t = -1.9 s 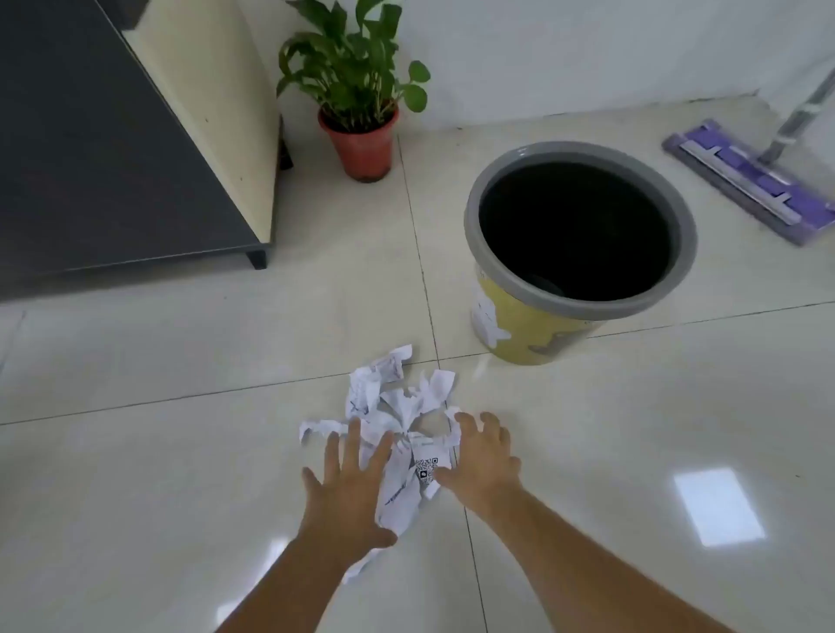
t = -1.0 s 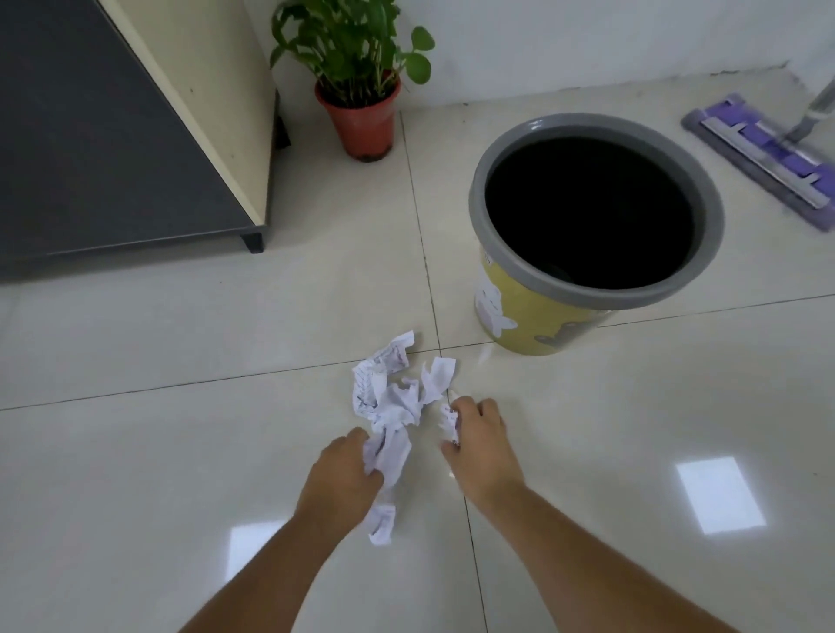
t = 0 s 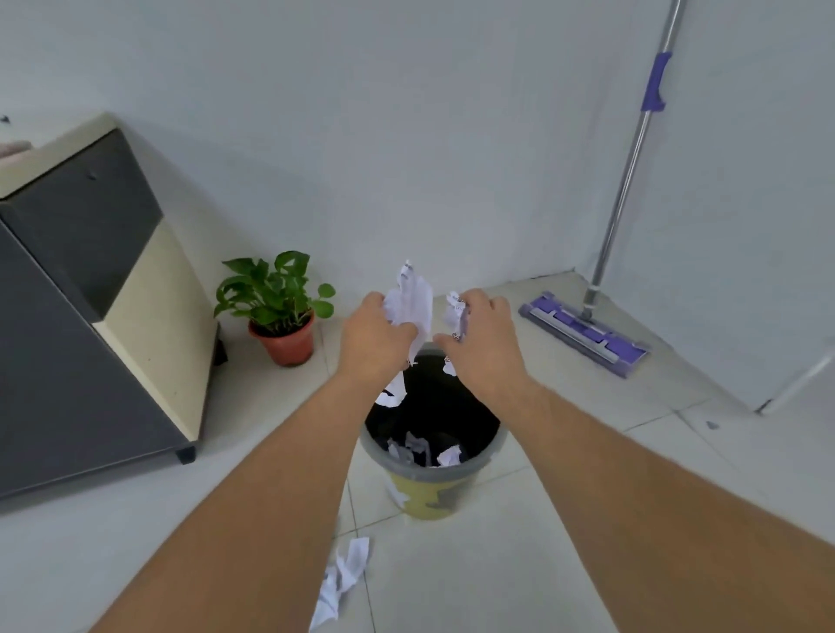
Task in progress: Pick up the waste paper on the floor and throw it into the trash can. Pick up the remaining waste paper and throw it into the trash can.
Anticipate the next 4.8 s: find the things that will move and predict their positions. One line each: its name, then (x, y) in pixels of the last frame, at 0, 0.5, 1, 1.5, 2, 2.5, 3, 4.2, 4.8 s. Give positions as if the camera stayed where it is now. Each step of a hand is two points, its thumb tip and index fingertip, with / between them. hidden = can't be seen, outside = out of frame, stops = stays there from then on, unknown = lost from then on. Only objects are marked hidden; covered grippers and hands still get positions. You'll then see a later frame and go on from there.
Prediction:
crumpled white paper: (408, 313) (413, 388) hidden hidden hidden hidden hidden hidden hidden
crumpled white paper: (455, 316) (446, 382) hidden hidden hidden hidden hidden hidden hidden
crumpled white paper: (339, 578) (339, 578) (339, 578) (325, 578) (339, 589) (304, 490) (379, 305) (434, 342) hidden
left hand: (407, 327)/(394, 309) (434, 394)/(414, 370) (318, 450)/(289, 424) outside/(299, 542) (326, 614)/(321, 574) (287, 534)/(287, 498) (384, 347)/(367, 319) (441, 381)/(425, 323) (390, 373)/(358, 343)
right hand: (439, 334)/(454, 298) (443, 392)/(460, 339) (341, 416)/(354, 385) (320, 585)/(333, 530) (335, 598)/(337, 574) (304, 500)/(299, 496) (385, 304)/(395, 305) (441, 350)/(444, 318) (469, 356)/(483, 319)

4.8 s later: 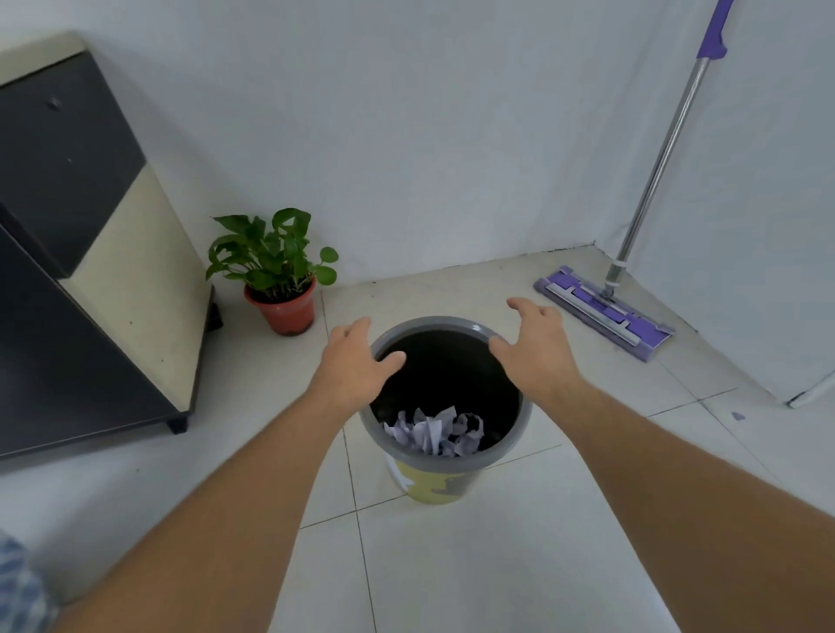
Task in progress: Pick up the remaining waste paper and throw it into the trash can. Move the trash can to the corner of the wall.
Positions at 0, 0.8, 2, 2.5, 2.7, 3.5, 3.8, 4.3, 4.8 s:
yellow trash can with gray rim: (444, 407) (445, 397) hidden hidden hidden hidden hidden outside outside
left hand: (402, 351)/(366, 316) (371, 393)/(363, 387) unknown
right hand: (494, 335)/(510, 294) (516, 403)/(524, 383) unknown

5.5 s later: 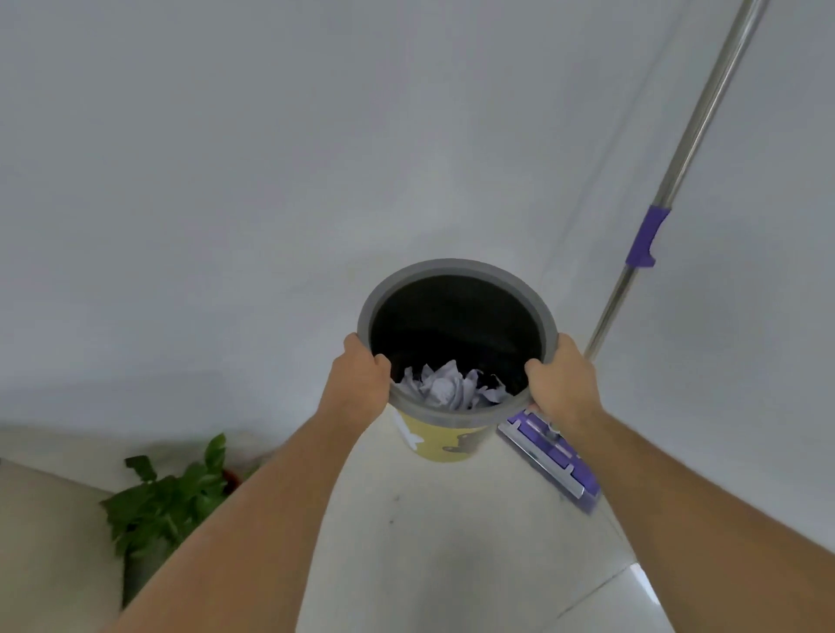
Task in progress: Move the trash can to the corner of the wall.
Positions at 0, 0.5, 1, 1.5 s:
yellow trash can with gray rim: (455, 358) (430, 445) (429, 458) (430, 458)
left hand: (375, 353)/(363, 349) (376, 446)/(369, 441) (379, 463)/(370, 452) (380, 463)/(370, 452)
right hand: (530, 363)/(538, 344) (477, 458)/(485, 439) (475, 472)/(483, 452) (474, 472)/(484, 450)

